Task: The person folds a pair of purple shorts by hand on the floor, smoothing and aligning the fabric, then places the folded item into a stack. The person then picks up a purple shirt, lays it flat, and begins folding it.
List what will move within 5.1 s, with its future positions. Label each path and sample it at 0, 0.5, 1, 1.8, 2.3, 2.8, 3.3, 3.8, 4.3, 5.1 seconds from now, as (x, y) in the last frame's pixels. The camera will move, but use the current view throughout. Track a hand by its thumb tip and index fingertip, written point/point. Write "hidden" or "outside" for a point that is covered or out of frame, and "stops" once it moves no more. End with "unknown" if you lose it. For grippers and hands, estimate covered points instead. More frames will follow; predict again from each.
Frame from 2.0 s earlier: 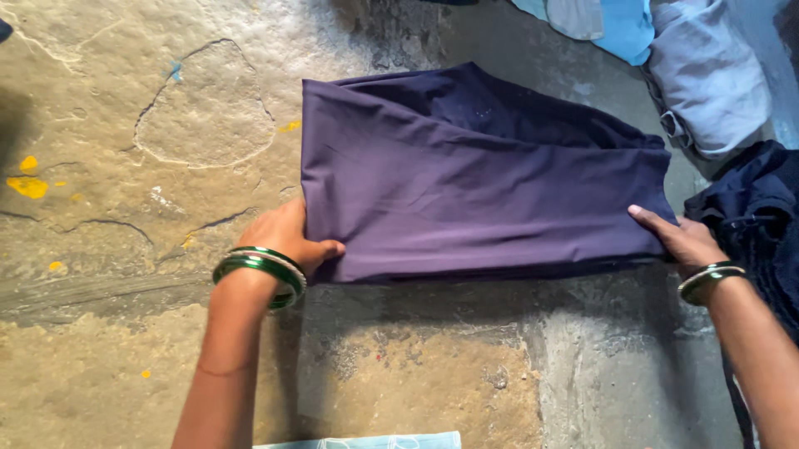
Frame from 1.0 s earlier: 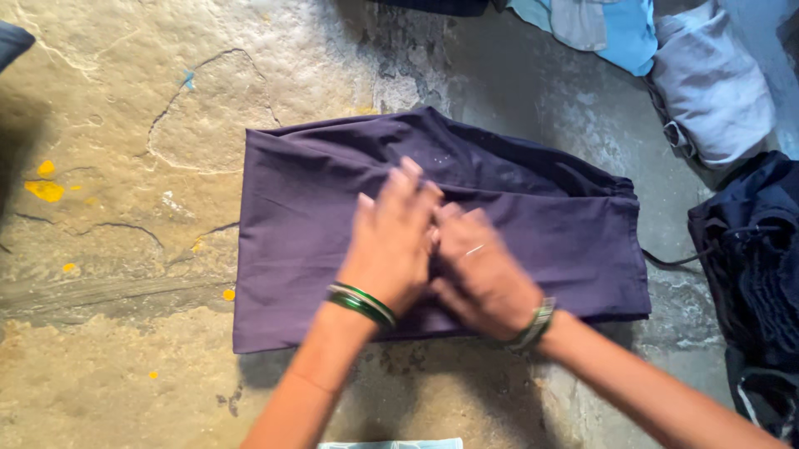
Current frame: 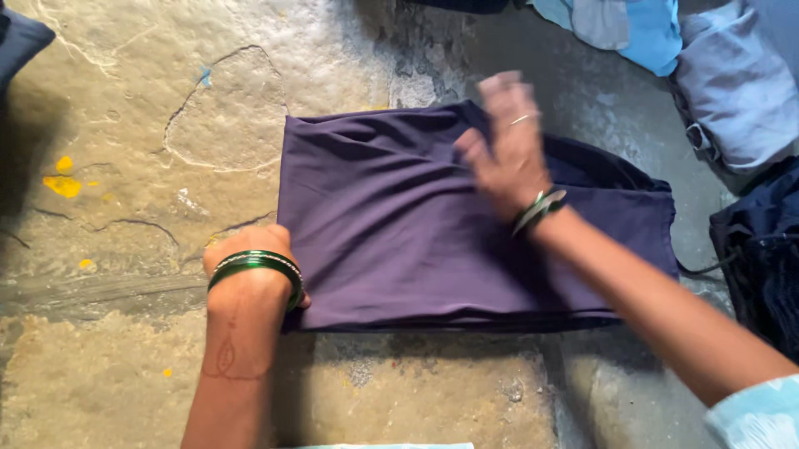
purple elastic-waist shorts: (472, 224) (482, 218) (476, 216) (478, 225) (471, 219) (484, 223) (409, 206) (410, 202) (422, 201) (419, 201)
left hand: (305, 282)/(281, 254) (305, 280)/(274, 255) (304, 280)/(267, 257) (311, 271)/(265, 248) (317, 275)/(263, 232) (302, 293)/(262, 228) (216, 254)/(222, 227) (236, 265)/(207, 219) (230, 252)/(217, 232) (215, 287)/(231, 250)
right hand: (443, 158)/(444, 112) (375, 223)/(342, 186) (386, 277)/(356, 247) (645, 219)/(670, 180) (628, 236)/(661, 249) (651, 269)/(658, 255) (584, 273)/(611, 227) (640, 275)/(642, 242) (660, 275)/(665, 257) (621, 272)/(621, 233)

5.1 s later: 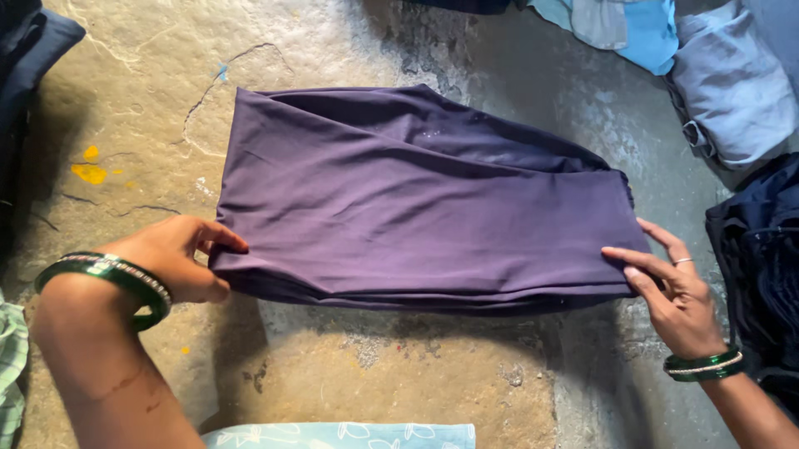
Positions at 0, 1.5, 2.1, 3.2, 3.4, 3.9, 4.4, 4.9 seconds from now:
purple elastic-waist shorts: (424, 206) (428, 256) (437, 236) (449, 231) (444, 236) (441, 230) (443, 233) (445, 237)
left hand: (225, 287)/(242, 252) (254, 178)/(233, 147) (264, 214)/(272, 173) (262, 278)/(252, 168) (250, 239)/(251, 162) (223, 164)/(252, 125) (242, 124)/(281, 148) (235, 127)/(275, 147)
right hand: (628, 279)/(628, 240) (605, 212)/(623, 187) (554, 185)/(576, 145) (348, 302)/(316, 272) (477, 79)/(522, 43) (355, 238)/(333, 204) (331, 323)/(293, 320) (330, 350)/(282, 344)

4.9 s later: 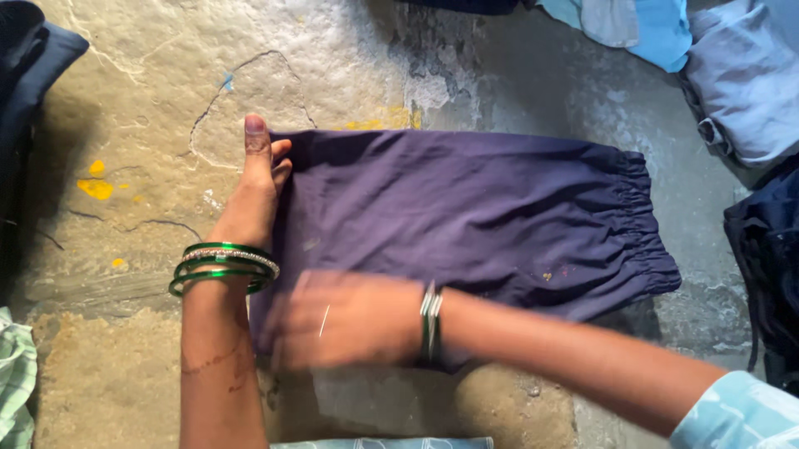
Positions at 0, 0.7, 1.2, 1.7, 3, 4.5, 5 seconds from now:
purple elastic-waist shorts: (459, 234) (464, 226) (458, 224) (470, 231) (441, 211) (386, 209) (369, 212)
left hand: (250, 127)/(287, 148) (361, 276)/(321, 153) (357, 272)/(319, 144) (327, 161)/(276, 119) (200, 277)/(232, 266) (332, 206)/(271, 171) (303, 214)/(235, 200)
right hand: (346, 351)/(298, 344) (592, 160)/(629, 117) (564, 279)/(568, 230) (619, 179)/(658, 162) (665, 302)/(637, 273) (541, 213)/(501, 179) (476, 257)/(489, 208)

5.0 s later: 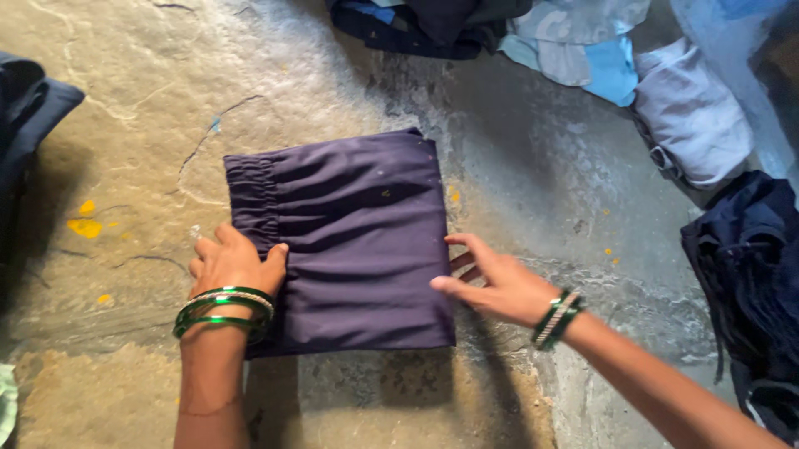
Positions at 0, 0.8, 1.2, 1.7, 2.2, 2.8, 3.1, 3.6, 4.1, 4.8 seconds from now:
purple elastic-waist shorts: (343, 246) (506, 226) (508, 210) (500, 218) (545, 240) (540, 221) (529, 229) outside (747, 290) (736, 283)
left hand: (284, 250)/(220, 239) (469, 277)/(451, 274) (395, 286)/(392, 275) (433, 312)/(424, 304) (446, 325)/(435, 310) (444, 328)/(437, 306) (464, 332)/(454, 291) (475, 343)/(464, 293) stops
right hand: (440, 283)/(452, 238) (650, 235)/(653, 225) (549, 283)/(564, 300) (536, 282)/(533, 294) (497, 331)/(552, 263) (535, 286)/(538, 236) (575, 261)/(573, 263) outside (709, 311)/(751, 282) (691, 272)/(739, 268)

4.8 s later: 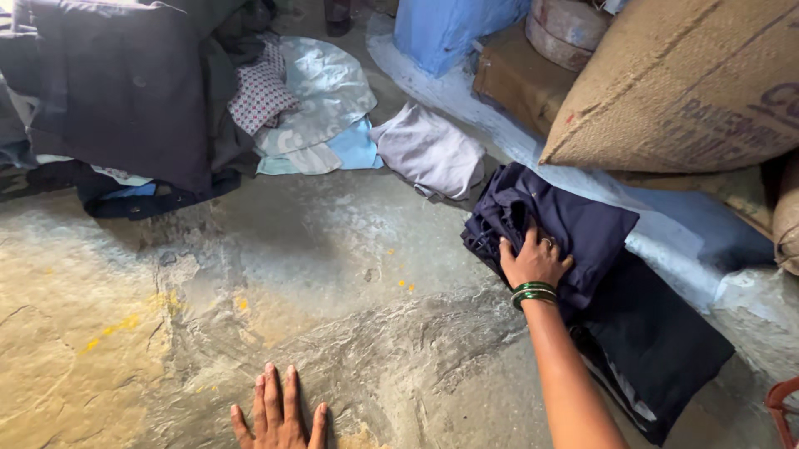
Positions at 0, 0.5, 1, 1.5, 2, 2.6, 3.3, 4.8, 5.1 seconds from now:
purple elastic-waist shorts: (558, 229) (563, 232) (563, 213) stops
grey-purple buttoned garment: (122, 90) (122, 90) (122, 90) (122, 90) (122, 90) (56, 229) (139, 304) (197, 253) (231, 296)
left hand: (324, 405)/(288, 369) (325, 400)/(287, 366) (305, 405)/(269, 362) (238, 362)/(221, 340) (227, 345)/(213, 328) (115, 352)/(122, 346) (167, 347)/(105, 353) (163, 340)/(149, 335) (97, 401)/(99, 413)
right hand: (502, 245)/(533, 222) (466, 260)/(521, 227) (329, 315)/(346, 271) (374, 307)/(364, 279) (157, 116)/(130, 58) (212, 258)/(173, 254) (218, 342)/(185, 285) (311, 370)/(274, 343) (364, 349)/(358, 343)

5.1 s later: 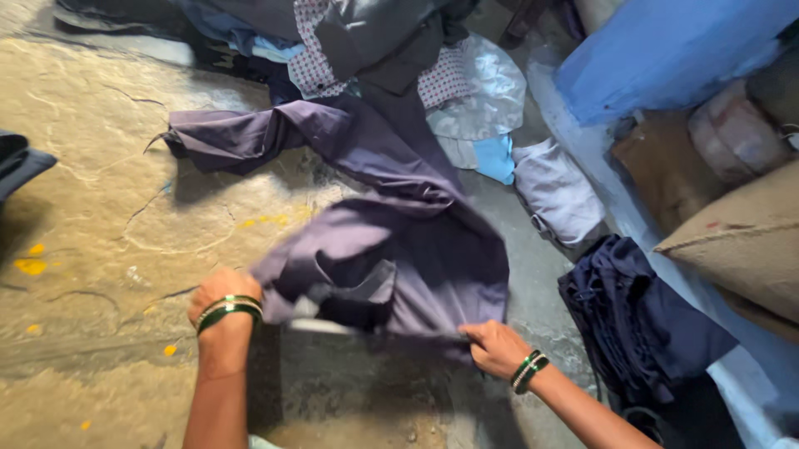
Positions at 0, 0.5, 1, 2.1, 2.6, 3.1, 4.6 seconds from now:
grey-purple buttoned garment: (399, 243) (409, 262) (413, 113) (364, 35) (382, 273) (379, 271) (383, 279)
left hand: (247, 271)/(237, 281) (304, 371)/(288, 357) (157, 149)/(172, 101) (156, 265)/(131, 203) (334, 422)/(332, 410) (405, 445)/(409, 409) (459, 413)/(453, 398)
right hand: (471, 343)/(462, 335) (503, 434)/(469, 389) (656, 135)/(659, 109) (617, 212)/(610, 189) (547, 345)/(526, 335) (529, 377)/(508, 343) outside/(464, 445)

